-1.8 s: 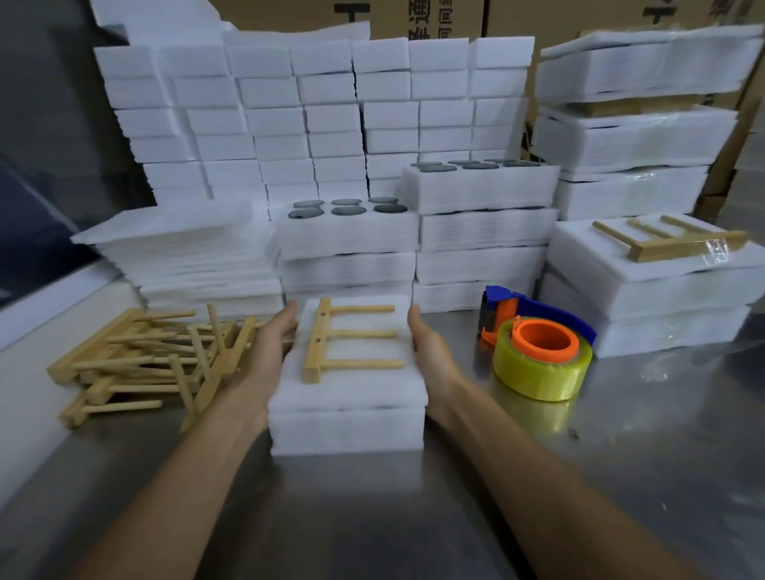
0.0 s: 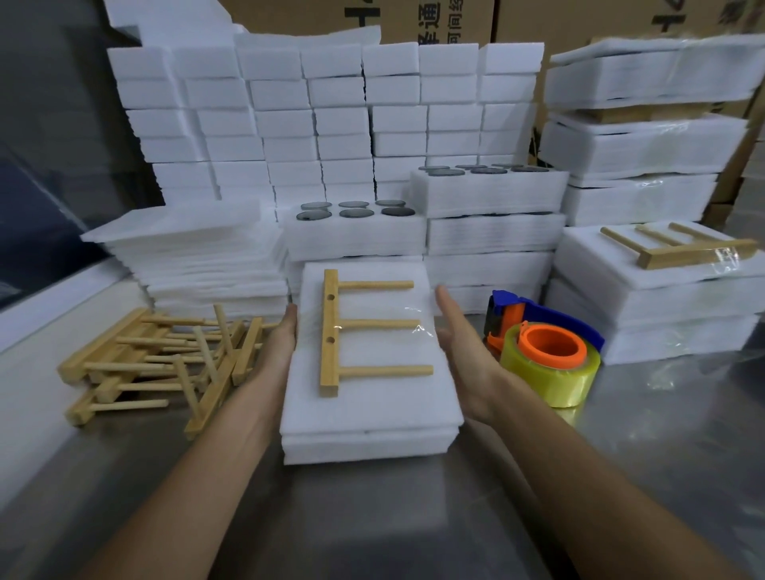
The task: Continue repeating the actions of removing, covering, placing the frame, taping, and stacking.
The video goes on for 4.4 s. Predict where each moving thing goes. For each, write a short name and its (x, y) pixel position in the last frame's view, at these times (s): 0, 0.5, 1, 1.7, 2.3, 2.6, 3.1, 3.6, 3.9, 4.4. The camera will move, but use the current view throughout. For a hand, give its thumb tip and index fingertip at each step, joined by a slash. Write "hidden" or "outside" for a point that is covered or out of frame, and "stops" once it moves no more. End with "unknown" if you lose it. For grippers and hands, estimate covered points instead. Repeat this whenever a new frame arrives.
taped foam package with wooden rack: (371, 359) (408, 288) (578, 220) (689, 205) (692, 214) (673, 215) stops
foam tray with six glass cups: (490, 190) (490, 190) (490, 190) (490, 190) (490, 190) (490, 190) (490, 190) (491, 189) (486, 177) (409, 244)
left hand: (293, 301)/(313, 317) (324, 341)/(339, 352) (330, 364)/(350, 360) (334, 366)/(345, 374) (333, 366)/(342, 379) (329, 361)/(342, 365) (318, 371)/(342, 373) (320, 371)/(341, 375) (326, 375)/(348, 367) (304, 344)/(323, 355)
right hand: (434, 293)/(390, 329) (470, 247)/(444, 264) (652, 177)/(626, 214) outside/(727, 200) outside (739, 213)/(739, 218) (467, 216)/(474, 196) (436, 210)/(454, 177) (445, 203)/(461, 167) (442, 321)/(443, 275)

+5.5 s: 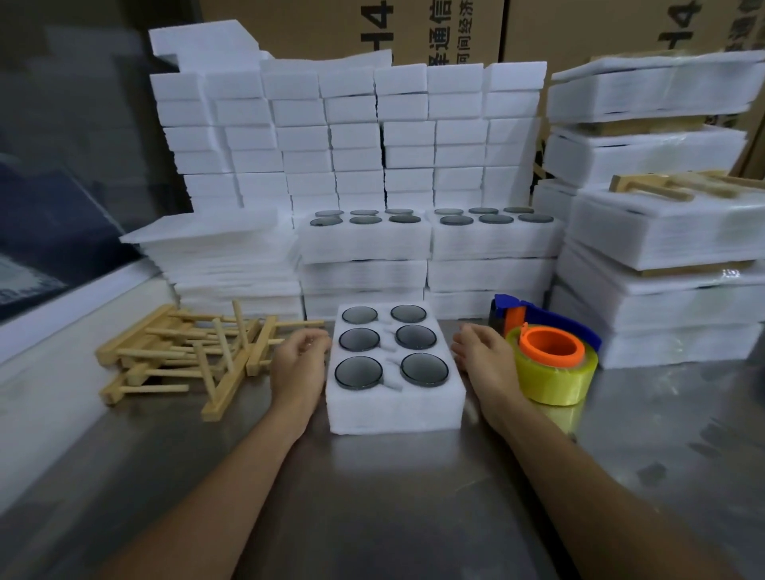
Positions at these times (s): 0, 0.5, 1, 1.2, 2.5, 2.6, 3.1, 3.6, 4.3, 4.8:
thin white foam sheet: (206, 226) (206, 226) (193, 225) (195, 225) (392, 341) (391, 342) (391, 339) (390, 340) (389, 338) (395, 349)
wooden three-peg rack: (274, 343) (274, 343) (274, 343) (274, 343) (274, 343) (274, 343) (274, 343) (274, 343) (290, 328) (380, 316)
left hand: (327, 340)/(331, 340) (255, 258)/(245, 249) (240, 240)/(242, 235) (223, 219)/(239, 207) (335, 357)/(352, 328) (329, 351)/(346, 323) (343, 346)/(350, 322) (329, 329)/(342, 324) (289, 331)/(294, 327) (383, 335)/(386, 336)
right hand: (463, 327)/(455, 329) (462, 330)/(454, 333) (459, 333)/(451, 338) (458, 334)/(450, 340) (430, 328)/(437, 315) (431, 327)/(437, 316) (428, 324)/(434, 313) (429, 332)/(431, 319) (429, 331)/(431, 318) (429, 331)/(433, 313)

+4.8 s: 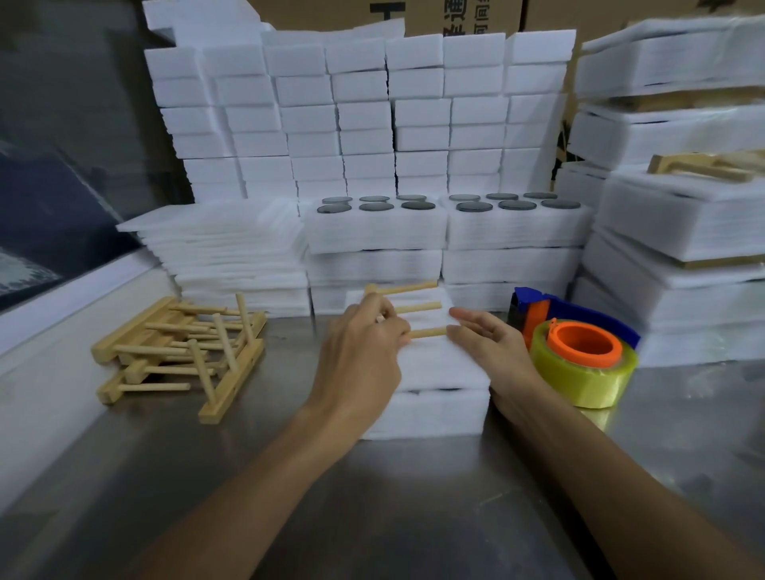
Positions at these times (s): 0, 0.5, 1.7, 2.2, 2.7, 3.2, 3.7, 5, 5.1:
blue and orange tape dispenser: (577, 349) (577, 349) (561, 356) (503, 278) (458, 269) (440, 282) (427, 281) (495, 319) (496, 319)
left hand: (397, 332)/(401, 333) (405, 341)/(395, 331) (394, 334)/(387, 344) (387, 276)/(384, 288) (357, 259)/(375, 259) (369, 255)/(380, 268) (363, 269)/(363, 282) (328, 339)/(320, 360) (319, 346)/(319, 362)
right hand: (446, 327)/(450, 307) (449, 324)/(441, 312) (573, 344)/(593, 336) (521, 273)/(514, 249) (498, 255)/(471, 206) (485, 272)/(473, 239) (456, 277)/(445, 241) (532, 316)/(501, 290) (530, 314)/(501, 289)

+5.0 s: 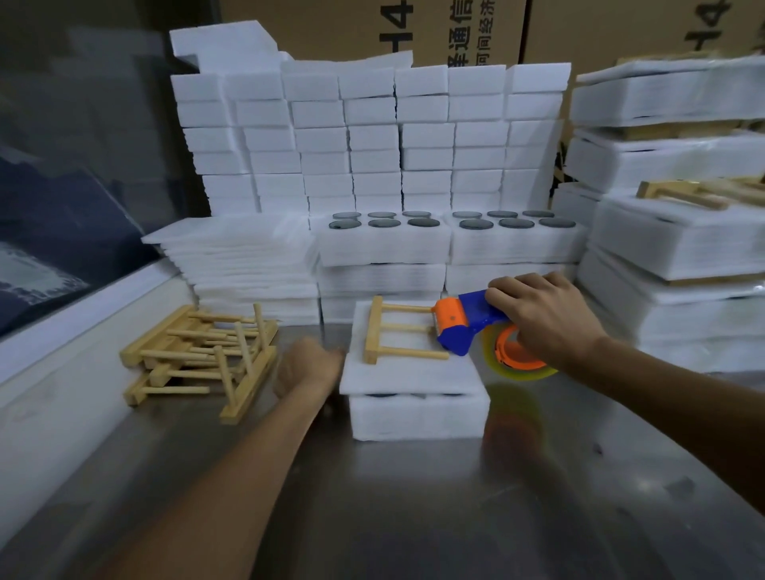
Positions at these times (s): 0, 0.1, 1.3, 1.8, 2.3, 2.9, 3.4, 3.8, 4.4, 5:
foam tray with six glass cups: (418, 414) (418, 414) (380, 412) (326, 399) (327, 397) (366, 403) stops
thin white foam sheet: (409, 349) (409, 349) (398, 348) (352, 339) (355, 338) (361, 341) stops
wooden three-peg rack: (394, 329) (394, 329) (394, 329) (349, 321) (354, 319) (348, 314) stops
blue and orange tape dispenser: (496, 330) (496, 331) (491, 339) (458, 330) (491, 346) (471, 349) (472, 352) (540, 326) (557, 352) (559, 356)
left hand: (338, 346)/(331, 366) (331, 353)/(330, 368) (496, 410)/(476, 381) (430, 411)/(409, 383) (442, 415)/(428, 361) (407, 348)/(389, 312) stops
right hand: (530, 328)/(502, 303) (529, 326)/(501, 302) (513, 336)/(490, 310) (480, 322)/(461, 294) (501, 325)/(479, 318) (464, 323)/(436, 306) (476, 325)/(454, 307) (541, 294)/(528, 287) (545, 336)/(570, 322) (538, 315)/(554, 295)

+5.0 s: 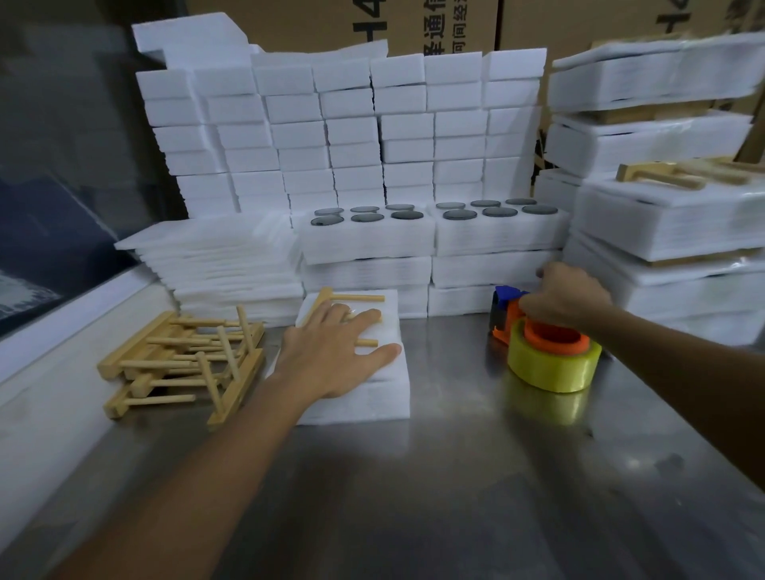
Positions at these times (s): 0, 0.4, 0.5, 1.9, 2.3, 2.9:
foam tray with six glass cups: (359, 401) (359, 401) (359, 401) (359, 392) (367, 395) (380, 401)
thin white foam sheet: (349, 337) (349, 337) (349, 337) (357, 346) (365, 344) (376, 342)
wooden three-peg rack: (341, 315) (341, 315) (341, 315) (338, 316) (348, 314) (359, 312)
left hand: (397, 345)/(375, 307) (393, 348)/(375, 308) (390, 348)/(373, 301) (288, 302)/(306, 309) unknown
right hand: (525, 303)/(540, 281) (344, 296)/(356, 275) (338, 299)/(339, 300) (420, 276)/(385, 301) unknown

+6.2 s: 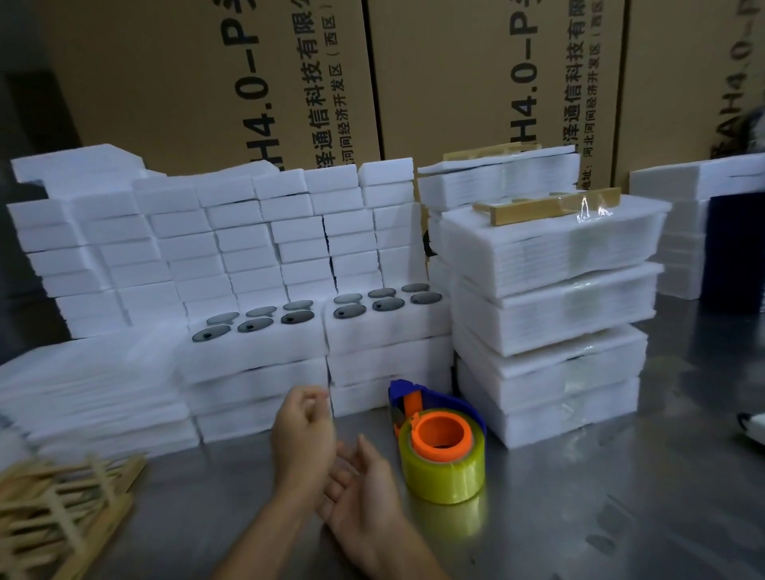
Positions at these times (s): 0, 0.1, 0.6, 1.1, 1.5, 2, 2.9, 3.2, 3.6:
foam tray with six glass cups: (253, 340) (253, 340) (253, 340) (256, 340) (246, 342) (276, 463) (275, 541) (287, 526) (291, 523)

